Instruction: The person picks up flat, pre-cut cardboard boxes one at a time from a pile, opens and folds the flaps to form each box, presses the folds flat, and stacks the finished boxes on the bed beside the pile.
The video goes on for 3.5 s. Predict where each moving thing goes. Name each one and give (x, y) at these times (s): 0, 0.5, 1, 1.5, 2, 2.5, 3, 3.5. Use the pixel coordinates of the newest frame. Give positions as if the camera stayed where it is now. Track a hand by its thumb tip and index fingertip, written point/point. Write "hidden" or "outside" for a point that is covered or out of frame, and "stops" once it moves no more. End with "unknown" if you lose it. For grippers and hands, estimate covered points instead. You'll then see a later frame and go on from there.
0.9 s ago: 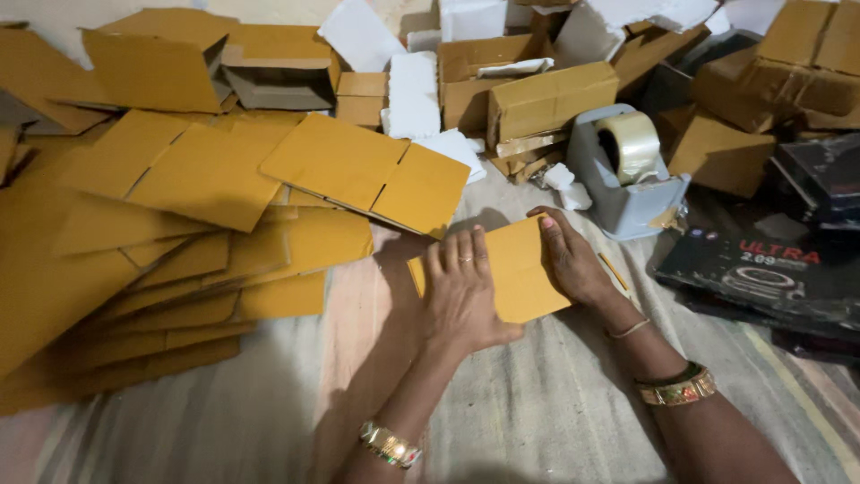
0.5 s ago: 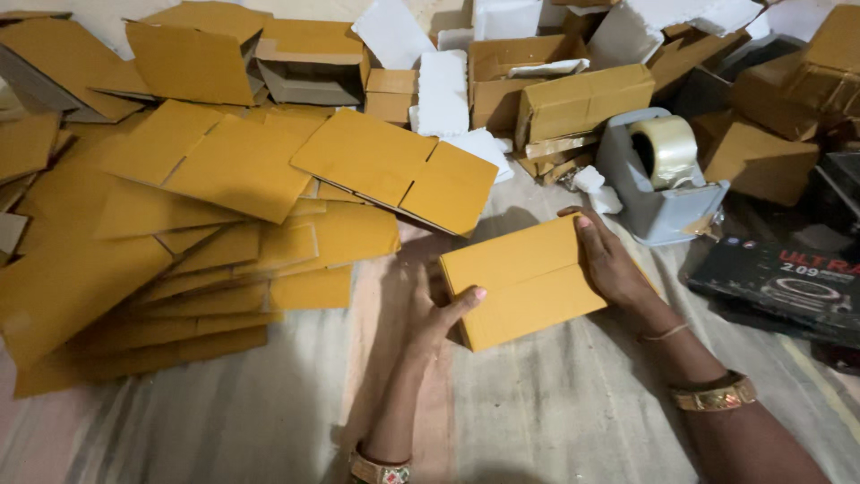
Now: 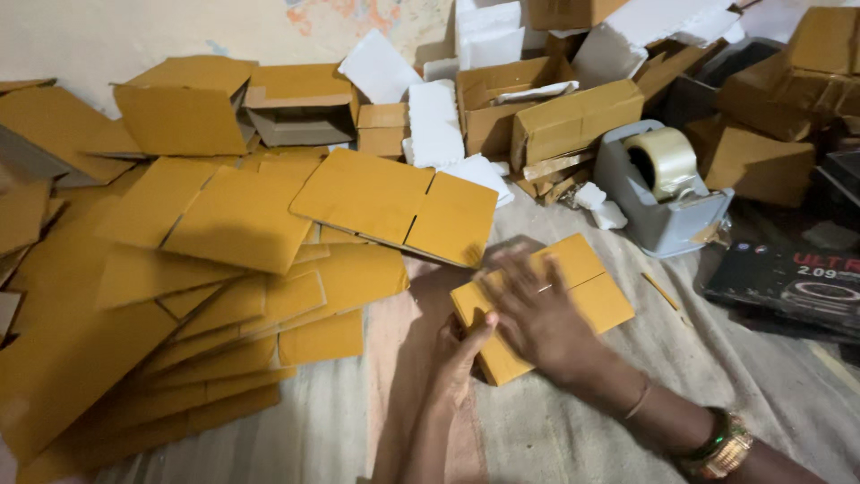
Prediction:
folded yellow cardboard box: (542, 305) (534, 308) (541, 311) (569, 318) (552, 318) (540, 311) (548, 311) (563, 312)
left hand: (492, 318)/(484, 302) (490, 316)/(481, 307) (490, 318)/(484, 305) (545, 356)/(516, 315) (537, 346)/(509, 308) (519, 331)/(441, 281) (644, 339)/(610, 221) (572, 371)/(520, 255)
right hand: (501, 314)/(490, 268) (574, 246)/(576, 209) (527, 290)/(510, 252) (512, 311)/(505, 295) (616, 226)/(597, 231) (599, 220)/(570, 239) (619, 226)/(591, 214) (605, 236)/(583, 235)

